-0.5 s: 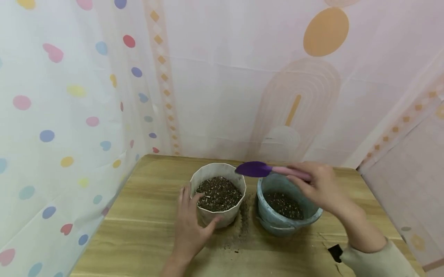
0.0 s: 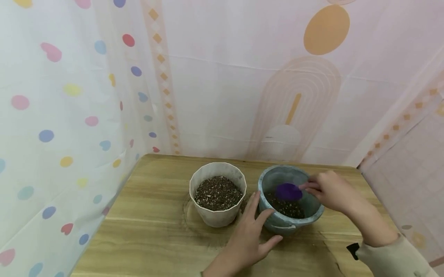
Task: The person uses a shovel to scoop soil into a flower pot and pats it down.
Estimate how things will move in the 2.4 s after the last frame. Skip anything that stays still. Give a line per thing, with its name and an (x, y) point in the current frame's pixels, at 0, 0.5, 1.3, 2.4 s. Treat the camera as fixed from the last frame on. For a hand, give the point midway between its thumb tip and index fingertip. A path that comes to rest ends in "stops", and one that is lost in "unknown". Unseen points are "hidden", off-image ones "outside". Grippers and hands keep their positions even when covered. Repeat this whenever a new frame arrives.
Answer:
purple shovel with pink handle: (300, 189) (286, 194) (300, 196) (295, 198)
left hand: (267, 222) (269, 213) (268, 211) (265, 210)
right hand: (293, 188) (280, 194) (292, 195) (294, 193)

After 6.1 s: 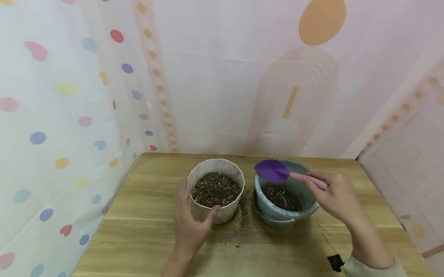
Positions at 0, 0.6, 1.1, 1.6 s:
purple shovel with pink handle: (289, 175) (294, 183) (294, 202) (290, 197)
left hand: (198, 192) (269, 204) stops
right hand: (289, 176) (288, 187) (286, 201) (287, 190)

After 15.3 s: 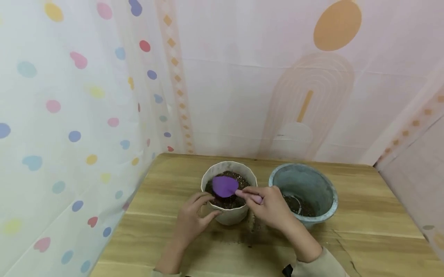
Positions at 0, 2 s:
purple shovel with pink handle: (237, 192) (257, 196)
right hand: (232, 195) (246, 197)

